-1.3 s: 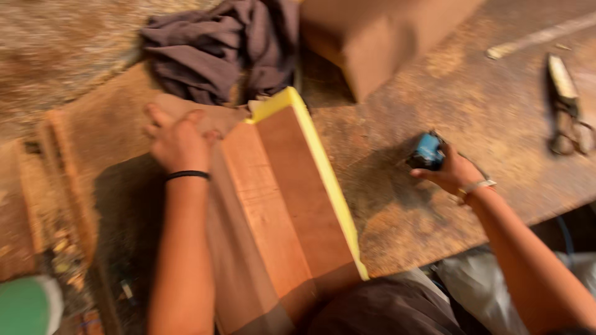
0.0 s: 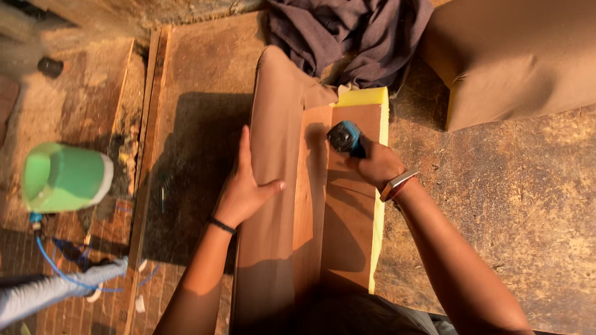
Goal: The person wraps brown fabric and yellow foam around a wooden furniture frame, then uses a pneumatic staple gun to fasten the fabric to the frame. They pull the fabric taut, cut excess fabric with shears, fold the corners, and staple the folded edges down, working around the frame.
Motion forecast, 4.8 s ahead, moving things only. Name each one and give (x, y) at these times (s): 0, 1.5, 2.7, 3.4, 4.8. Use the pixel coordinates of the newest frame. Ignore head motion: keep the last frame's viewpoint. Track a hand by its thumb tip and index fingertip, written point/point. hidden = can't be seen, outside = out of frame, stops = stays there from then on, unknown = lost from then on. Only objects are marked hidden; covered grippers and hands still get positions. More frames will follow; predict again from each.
blue pneumatic staple gun: (346, 140) (342, 253) (342, 253) (342, 253) (333, 218)
wooden frame with yellow foam and brown fabric cover: (303, 195) (303, 270) (306, 257) (309, 243) (301, 211)
left hand: (285, 184)/(245, 122) outside/(276, 332) outside outside/(258, 327) (302, 302)/(269, 290)
right hand: (347, 160)/(356, 152) (307, 333)/(293, 317) (295, 310)/(299, 274) (324, 272)/(316, 271) (340, 208)/(351, 181)

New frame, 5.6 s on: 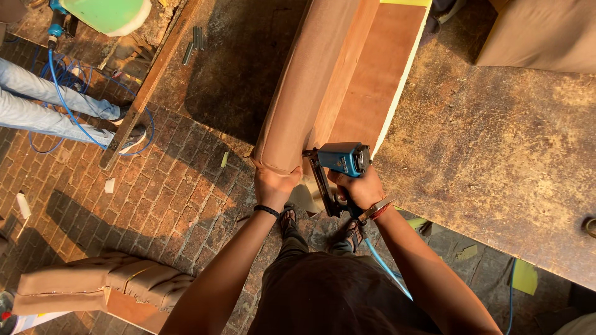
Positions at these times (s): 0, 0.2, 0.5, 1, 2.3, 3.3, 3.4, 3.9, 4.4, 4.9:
blue pneumatic staple gun: (341, 167) (383, 158) (427, 134) (450, 149) stops
wooden frame with yellow foam and brown fabric cover: (331, 88) (332, 85) (332, 75) (334, 71) (338, 80) (334, 4) (325, 20) (297, 98) (296, 93) (295, 98)
left hand: (300, 168)/(275, 155) (298, 167)/(268, 155) (278, 153)/(273, 149) (310, 93)/(297, 39) (354, 16)/outside (336, 20)/outside (320, 44)/outside (272, 161)/(288, 137) (355, 111)/(362, 92) (386, 95)/(391, 59)
right hand: (332, 175)/(335, 176) (366, 163)/(372, 166) (411, 151)/(430, 136) (385, 134)/(395, 125) (366, 27)/(356, 44) (368, 37)/(355, 27) (361, 69)/(353, 62) (424, 101)/(412, 102) (395, 114)/(398, 108) (403, 85)/(408, 74)

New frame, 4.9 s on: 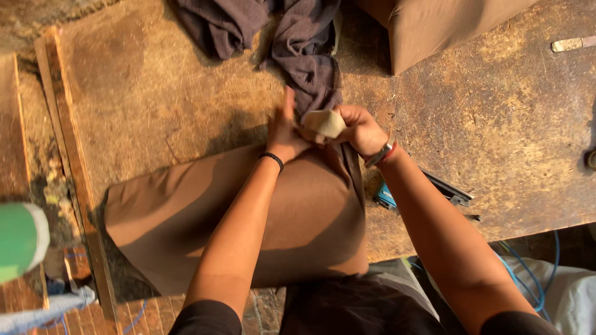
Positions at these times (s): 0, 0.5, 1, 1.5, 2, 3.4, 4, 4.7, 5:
wooden frame with yellow foam and brown fabric cover: (242, 219) (264, 213) (276, 218) (276, 222) (257, 218) (128, 263) (140, 294) outside (61, 251)
left hand: (320, 143)/(300, 105) (345, 140)/(342, 130) (352, 137)/(356, 131) (346, 142)/(349, 130) (302, 152)/(290, 164) (11, 188)/outside (152, 271)/(31, 128) (105, 321)/outside (16, 267)/outside
right hand: (332, 138)/(329, 128) (348, 143)/(352, 135) (365, 147)/(367, 148) (369, 166)/(374, 155) (345, 159)/(345, 147) outside (336, 63)/(275, 34) (243, 100)/(62, 90) outside

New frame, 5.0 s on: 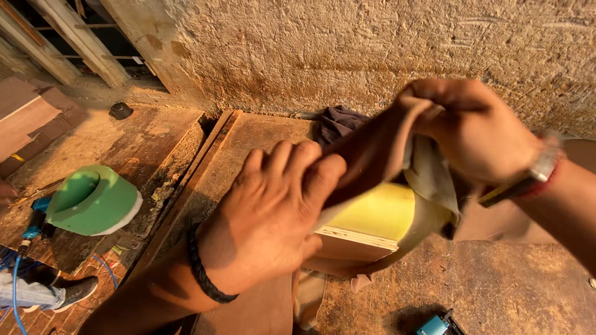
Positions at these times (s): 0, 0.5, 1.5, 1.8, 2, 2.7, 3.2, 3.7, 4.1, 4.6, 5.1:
blue pneumatic staple gun: (438, 326) (438, 326) (438, 326) (438, 326) (438, 326) (438, 326) (438, 326) (438, 326) (438, 326) (438, 326) outside
wooden frame with yellow foam and brown fabric cover: (326, 237) (330, 221) (338, 220) (340, 242) (336, 253) (345, 262) (340, 272) (325, 270) (319, 263) (308, 270) (294, 291)
left hand: (316, 234)/(326, 168) (303, 154)/(289, 156) (304, 260)/(334, 276) (302, 274)/(333, 285) (320, 296)/(347, 303) (326, 287)/(320, 277) (320, 287)/(315, 285) (313, 279)/(310, 278) (377, 252)/(434, 189) (358, 244)/(375, 239) (334, 257)/(363, 246)
right hand: (416, 119)/(394, 122) (384, 96)/(372, 103) (424, 176)/(407, 168) (436, 265)/(423, 255) (415, 316)/(407, 269) (414, 299)/(396, 259) (422, 317)/(396, 295) (417, 320)/(402, 301) (420, 285)/(393, 269) (417, 244)/(412, 240) outside/(446, 333)

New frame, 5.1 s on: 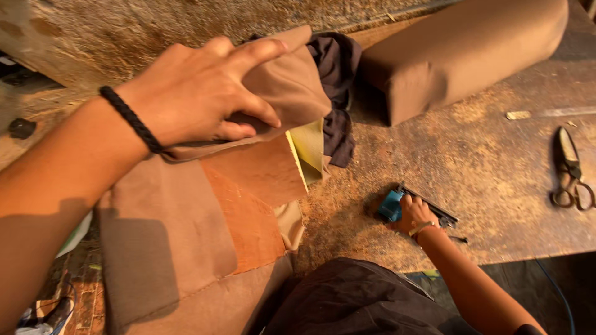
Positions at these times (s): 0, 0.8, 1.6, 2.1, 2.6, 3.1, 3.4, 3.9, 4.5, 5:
blue pneumatic staple gun: (405, 207) (303, 176) (340, 165) (366, 187) (365, 189) stops
wooden frame with yellow foam and brown fabric cover: (223, 186) (209, 185) (207, 179) (172, 181) (171, 162) (207, 154) (222, 153) (217, 154) (229, 156) (211, 149)
left hand: (248, 144)/(272, 125) (234, 129)/(272, 100) (221, 135)/(271, 72) (125, 171)/(26, 90) (117, 195)/(62, 133) (130, 128)/(121, 73) (123, 102)/(141, 52) (169, 100)/(174, 60) (174, 77)/(169, 68) (159, 131)/(121, 73)
right hand: (384, 220)/(399, 196) (328, 180)/(311, 140) (351, 183)/(350, 153) (354, 200)/(354, 179) (168, 119)/(150, 122) (240, 148)/(238, 155) (224, 99)/(225, 114) (217, 102)/(208, 95) (235, 123)/(228, 133) (220, 123)/(210, 136)

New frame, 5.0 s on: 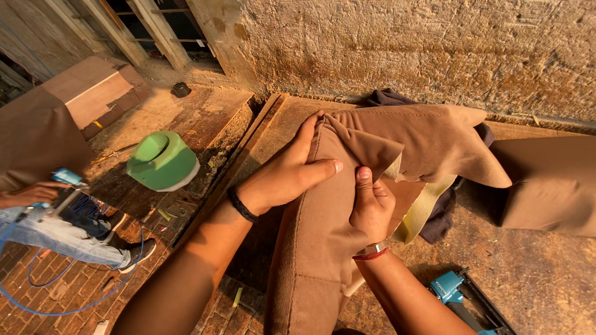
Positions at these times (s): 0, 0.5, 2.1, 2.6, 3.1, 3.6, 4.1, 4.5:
wooden frame with yellow foam and brown fabric cover: (354, 191) (349, 211) (349, 218) (360, 203) (311, 188) (325, 197) stops
large metal shears: hidden hidden hidden (384, 229) (363, 201) (367, 207) (365, 200) (363, 195)
left hand: (336, 164)/(325, 110) (327, 197)/(336, 174) (325, 198)/(325, 163) (337, 236)/(325, 169) (287, 133)/(238, 89) (298, 138)/(291, 131) (311, 160)/(310, 164) (316, 162)/(316, 167)
right hand: (365, 171)/(350, 176) (351, 171)/(342, 192) unknown

